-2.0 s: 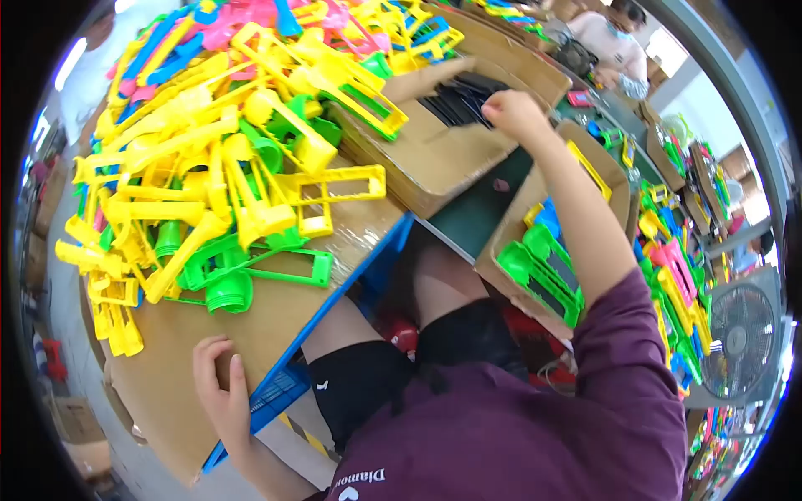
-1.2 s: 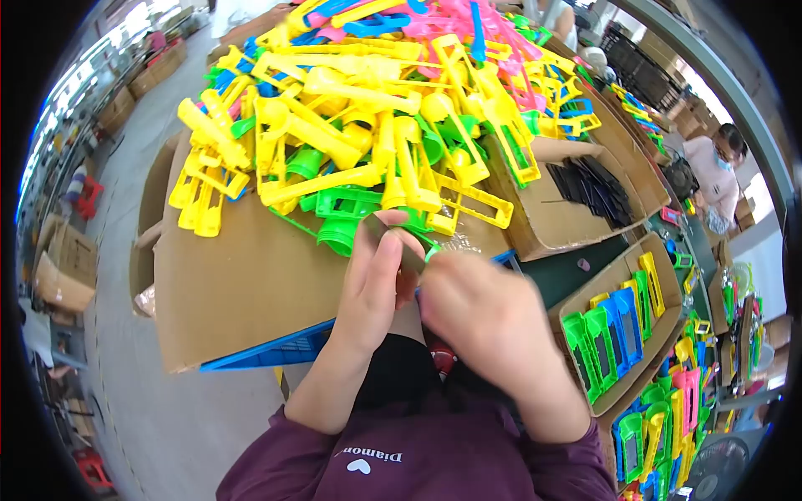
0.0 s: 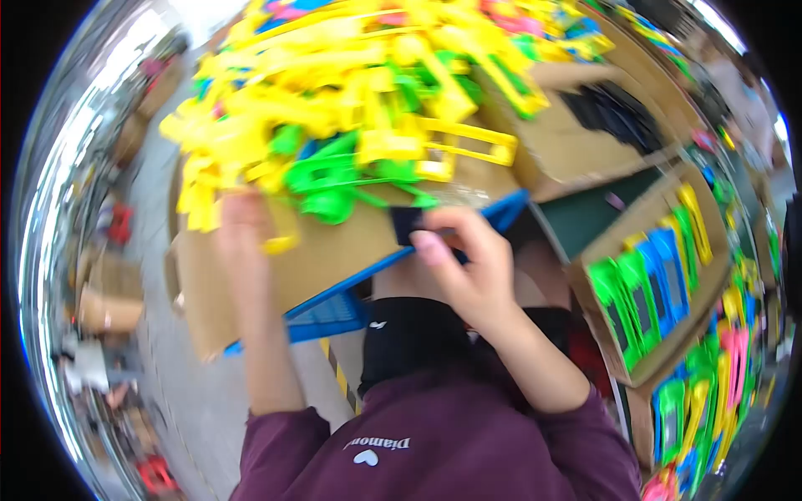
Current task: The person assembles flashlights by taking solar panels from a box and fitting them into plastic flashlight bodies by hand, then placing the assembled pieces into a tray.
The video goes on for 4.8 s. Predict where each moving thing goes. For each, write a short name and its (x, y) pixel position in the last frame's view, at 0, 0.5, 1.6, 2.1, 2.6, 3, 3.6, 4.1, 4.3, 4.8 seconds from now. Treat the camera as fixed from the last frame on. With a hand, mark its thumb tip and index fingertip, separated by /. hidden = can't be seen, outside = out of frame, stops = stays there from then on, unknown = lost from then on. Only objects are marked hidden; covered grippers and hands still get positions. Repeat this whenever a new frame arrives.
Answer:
black solar panel: (411, 228) (344, 244) (345, 275) (347, 259) (289, 246) (297, 256) (292, 245) (276, 243) (276, 237) (267, 229)
yellow flashlight body: (271, 207) (333, 213) (337, 242) (350, 230) (282, 228) (291, 238) (287, 227) (271, 227) (270, 218) (261, 215)
left hand: (239, 200)/(255, 194) (328, 243)/(341, 233) (332, 273)/(343, 240) (354, 267)/(343, 242) (300, 255)/(291, 233) (310, 273)/(306, 250) (311, 272)/(306, 249) (303, 268)/(292, 234) (292, 269)/(287, 236) (286, 259)/(273, 224)
right hand: (418, 240)/(425, 227) (346, 264)/(360, 251) (361, 238)/(348, 218) (349, 253)/(354, 225) (299, 249)/(294, 230) (308, 271)/(306, 248) (303, 272)/(303, 246) (296, 269)/(306, 244) (297, 272)/(297, 240) (287, 257)/(288, 232)

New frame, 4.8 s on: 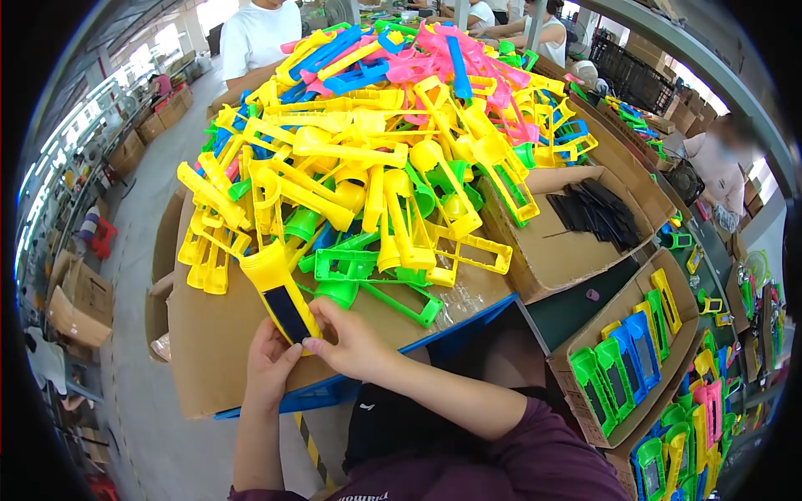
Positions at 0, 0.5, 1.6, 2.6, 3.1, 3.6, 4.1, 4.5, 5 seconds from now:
black solar panel: (287, 314) hidden hidden hidden (418, 368) (413, 372) (407, 376) (476, 365) (438, 387)
yellow flashlight body: (282, 299) (300, 364) (414, 387) (403, 409) (409, 360) (405, 371) (417, 371) (392, 352) (428, 356)
left hand: (305, 345)/(291, 309) (323, 353)/(309, 345) (413, 394)/(409, 377) (396, 421)/(387, 413) (357, 378)/(331, 350) (406, 383)/(414, 363) (413, 382)/(423, 364) (375, 370)/(387, 368) (421, 392)/(420, 378)
right hand: (306, 343)/(309, 320) (319, 361)/(314, 338) (412, 384)/(404, 369) (415, 418)/(416, 401) (421, 397)/(413, 373) (433, 406)/(416, 377) (438, 409)/(432, 384) (470, 388)/(479, 397) (439, 410)/(451, 403)

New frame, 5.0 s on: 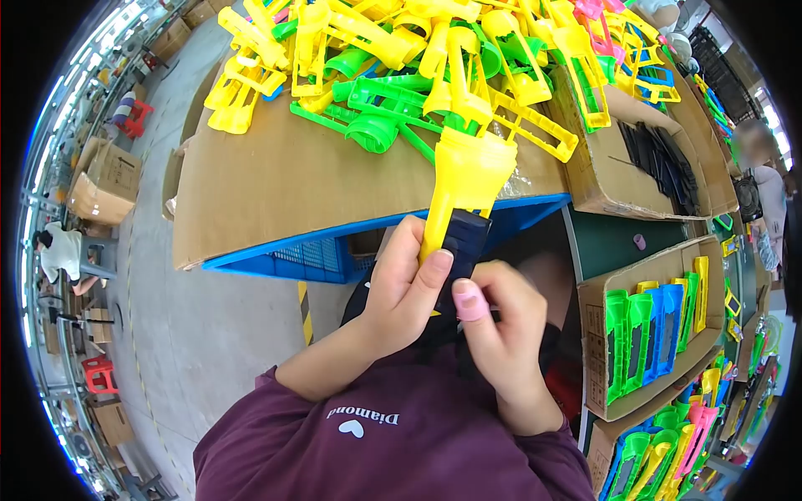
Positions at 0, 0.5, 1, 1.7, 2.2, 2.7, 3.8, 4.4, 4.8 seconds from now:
black solar panel: (460, 257) (478, 268) (479, 252) (460, 233) (492, 244) (481, 251) (488, 281) (472, 272) (463, 248)
yellow flashlight body: (459, 213) (487, 241) (494, 229) (470, 227) (438, 192) (472, 208) (497, 242) (484, 247) (467, 224)
left hand: (438, 256)/(440, 241) (467, 292)/(472, 252) (476, 262)/(473, 234) (456, 243)/(460, 219) (420, 205)/(437, 208) (462, 240)/(462, 235) (484, 275)/(490, 253) (471, 274)/(473, 250) (462, 251)/(462, 229)
right hand: (454, 287)/(471, 284) (490, 269)/(500, 234) (496, 243)/(509, 234) (486, 276)/(486, 222) (495, 268)/(502, 264) (469, 285)/(486, 284) (501, 280)/(521, 226) (485, 262)/(506, 245) (470, 279)/(468, 237)

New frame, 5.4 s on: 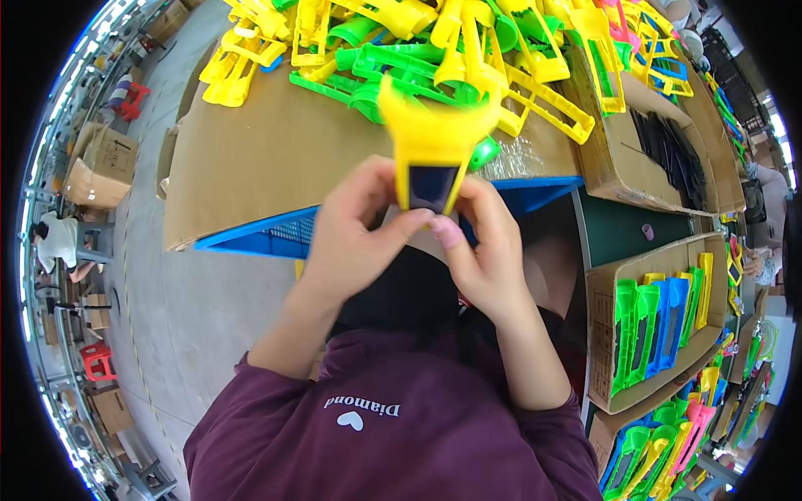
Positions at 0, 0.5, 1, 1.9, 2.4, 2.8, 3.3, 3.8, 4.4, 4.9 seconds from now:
yellow flashlight body: (434, 160) (282, 162) (354, 157) hidden hidden hidden hidden hidden hidden hidden
black solar panel: hidden hidden hidden hidden hidden (670, 101) (506, 241) (547, 262) (478, 134) (397, 134)
green flashlight body: (392, 66) (392, 66) (392, 66) (392, 66) (392, 66) (392, 66) (392, 66) (390, 62) (396, 70) (407, 97)
left hand: (427, 214)/(417, 179) (321, 158)/(321, 145) (313, 154)/(312, 129) (313, 159)/(316, 146) (320, 151)/(318, 142) (391, 149)/(399, 147) (516, 197)/(543, 214) (368, 92)/(376, 63) (369, 75)/(372, 61) (376, 111)/(398, 112)
right hand: (433, 221)/(444, 191) (319, 165)/(320, 136) (383, 204)/(403, 187) (672, 165)/(674, 165) (648, 153)/(661, 158) (674, 112)/(686, 128) (527, 281)/(532, 238) (533, 272)/(549, 248) (478, 140)/(483, 135) (389, 144)/(405, 143)

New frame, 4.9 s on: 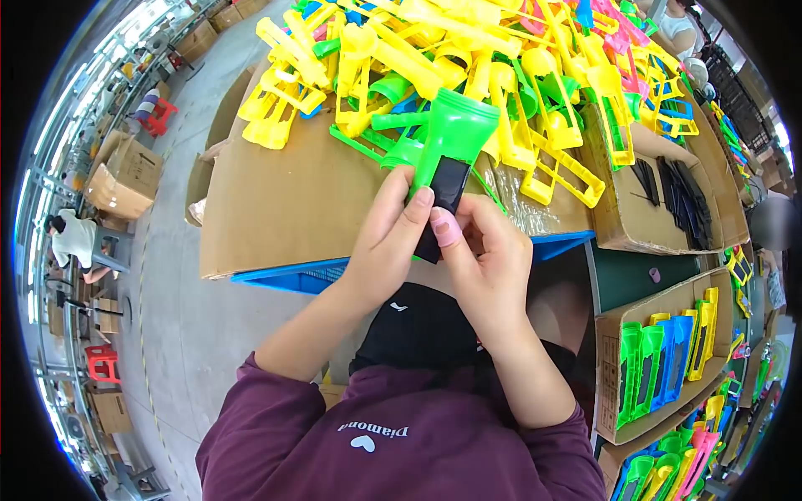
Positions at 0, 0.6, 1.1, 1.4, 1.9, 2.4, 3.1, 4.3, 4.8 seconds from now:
black solar panel: (441, 207) (436, 215) (424, 227) (415, 219) (417, 220) (425, 204) (392, 178) hidden hidden
green flashlight body: (445, 165) (438, 179) (433, 197) (426, 196) (428, 196) (431, 176) (399, 156) (346, 187) (704, 290)
left hand: (425, 187)/(441, 185) (417, 203)/(434, 200) (421, 226)/(427, 196) (418, 218)/(422, 194) (419, 214)/(425, 193) (422, 206)/(422, 182) (397, 181)/(397, 165) (382, 212)/(389, 191) (394, 222)/(396, 209)
right hand: (435, 216)/(446, 214) (428, 241)/(447, 240) (429, 219)/(447, 193) (418, 208)/(441, 196) (419, 199)/(437, 188) (433, 206)/(421, 173) (400, 223)/(412, 208) (386, 221)/(401, 209) (678, 327)/(686, 332)

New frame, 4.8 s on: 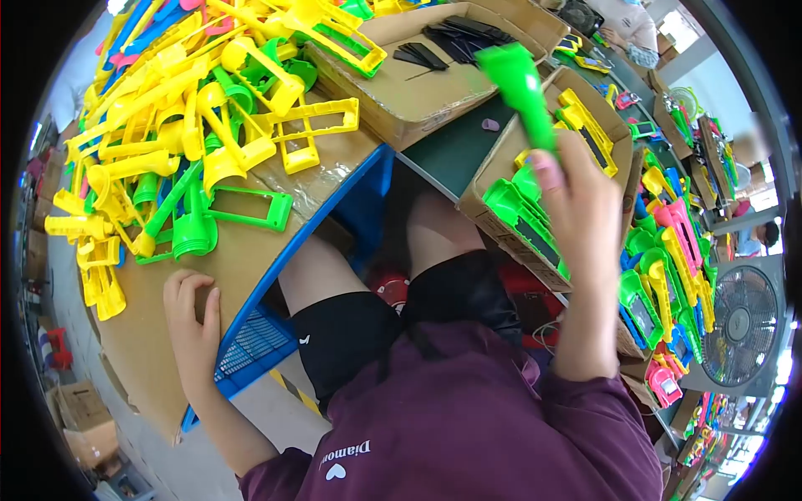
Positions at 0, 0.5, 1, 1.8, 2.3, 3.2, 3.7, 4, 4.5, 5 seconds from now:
green flashlight body: (526, 100) (555, 191) stops
black solar panel: hidden hidden (427, 27) (261, 282) (290, 294) (295, 285) (222, 293) (228, 276) (227, 294) (233, 291)
yellow flashlight body: hidden hidden hidden hidden hidden (48, 247) (168, 281) (177, 285) (184, 285) (199, 271)
left hand: (214, 296)/(206, 286) (209, 296)/(202, 286) (195, 293)/(191, 289) (233, 280)/(281, 278) (277, 303)/(313, 309) (46, 247)/(44, 243) (136, 288)/(146, 249) (139, 279)/(157, 236) (143, 291)/(150, 242) (195, 275)/(184, 236)
right hand: (523, 158)/(542, 154) (528, 104)/(529, 94) (444, 37)/(454, 32) (301, 282)/(250, 272) (333, 295)/(299, 286) (322, 282)/(300, 274) (233, 298)/(228, 280) (240, 281)/(232, 259) (238, 299)/(232, 279) (247, 294)/(244, 277)

